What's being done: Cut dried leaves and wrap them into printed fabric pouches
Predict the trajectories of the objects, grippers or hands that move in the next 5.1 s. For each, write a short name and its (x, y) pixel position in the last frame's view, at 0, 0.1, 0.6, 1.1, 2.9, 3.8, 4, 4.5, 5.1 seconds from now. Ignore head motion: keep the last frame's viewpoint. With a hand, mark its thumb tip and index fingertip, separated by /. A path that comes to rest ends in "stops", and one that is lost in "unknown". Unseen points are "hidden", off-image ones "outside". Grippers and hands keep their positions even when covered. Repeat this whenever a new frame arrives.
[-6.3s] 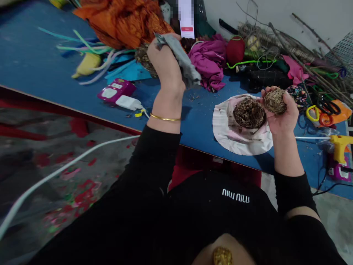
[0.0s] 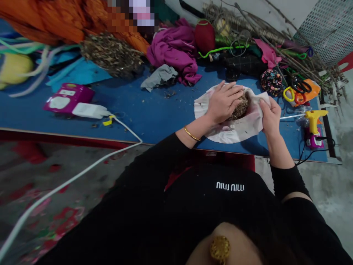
small clump of dried leaves: (239, 105) (241, 103) (236, 103) (232, 102) (232, 102) (232, 102) (232, 102) hidden hidden
dark round clump of dried leaves: (236, 113) (238, 111) (233, 108) (228, 105) stops
red and gold printed fabric: (233, 121) (230, 122) (227, 121) (229, 118) (230, 116) (230, 116) stops
left hand: (241, 102)/(245, 93) (242, 102)/(245, 89) (242, 105)/(245, 92) (234, 75)/(229, 83) (245, 83)/(238, 88) (246, 90)/(244, 90) (246, 89)/(242, 92) (247, 97)/(246, 97) (246, 88)/(254, 82)
right hand: (259, 99)/(256, 100) (253, 90)/(246, 90) (245, 82)/(236, 81) (254, 86)/(245, 84) (261, 87)/(254, 85) (263, 87)/(256, 85) (253, 86)/(250, 81) (246, 79)/(249, 74) (233, 91)/(238, 91)

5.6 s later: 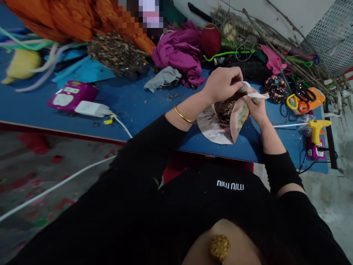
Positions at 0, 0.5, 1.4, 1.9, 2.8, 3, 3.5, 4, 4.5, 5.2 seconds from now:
red and gold printed fabric: (227, 118) (231, 118) (228, 112) (227, 110) (232, 108) stops
left hand: (242, 85)/(241, 86) (243, 107)/(234, 102) (234, 86)/(235, 88) (222, 93)/(224, 95) (231, 95)/(229, 99) (228, 92)/(227, 95) (239, 88)/(240, 88) (219, 103)/(211, 101) (224, 104)/(218, 103) (222, 105)/(223, 104)
right hand: (242, 94)/(241, 94) (248, 90)/(249, 103) (240, 95)/(239, 96) (241, 93)/(239, 98) (246, 93)/(244, 99) (247, 91)/(243, 100) (236, 96)/(238, 98) (238, 98)/(239, 98) (236, 100)/(237, 100) (237, 100)/(237, 100)

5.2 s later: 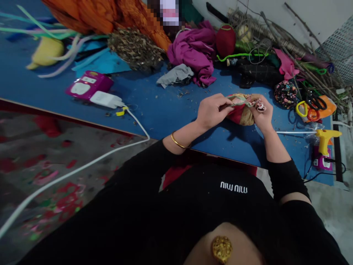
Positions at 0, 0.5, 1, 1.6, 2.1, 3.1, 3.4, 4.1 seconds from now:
red and gold printed fabric: (241, 110) (241, 110) (240, 109) (245, 113) (243, 111) (249, 111) (249, 113) (249, 115)
left hand: (231, 107)/(233, 106) (230, 101)/(231, 101) (233, 96)/(232, 96) (251, 102)/(251, 94) (233, 118)/(232, 100) (260, 108)/(255, 87) (257, 114)/(255, 100) (258, 123)/(257, 97)
right hand: (247, 103)/(247, 103) (246, 103)/(246, 103) (246, 102)/(247, 102) (247, 102)/(247, 105) (247, 101)/(245, 100) (254, 97)/(251, 102) (255, 101)/(251, 104) (256, 101)/(253, 108)

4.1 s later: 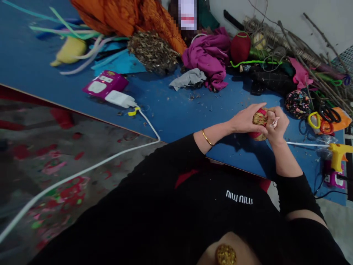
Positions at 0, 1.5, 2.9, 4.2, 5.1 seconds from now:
red and gold printed fabric: (260, 124) (263, 123) (258, 128) (262, 128) (270, 123)
left hand: (269, 133)/(269, 105) (209, 35)/(209, 27) (263, 138)/(265, 119) (268, 137)/(273, 110) (270, 143)/(274, 111)
right hand: (270, 111)/(265, 117) (276, 106)/(270, 114) (264, 118)/(261, 126) (280, 109)/(271, 123) (298, 106)/(280, 114)

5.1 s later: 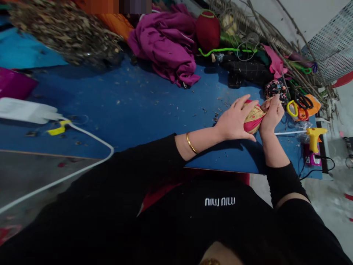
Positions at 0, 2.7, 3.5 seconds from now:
red and gold printed fabric: (254, 117) (263, 113) (240, 134)
right hand: (280, 97)/(263, 106) (295, 91)/(279, 102) (241, 115)/(238, 110)

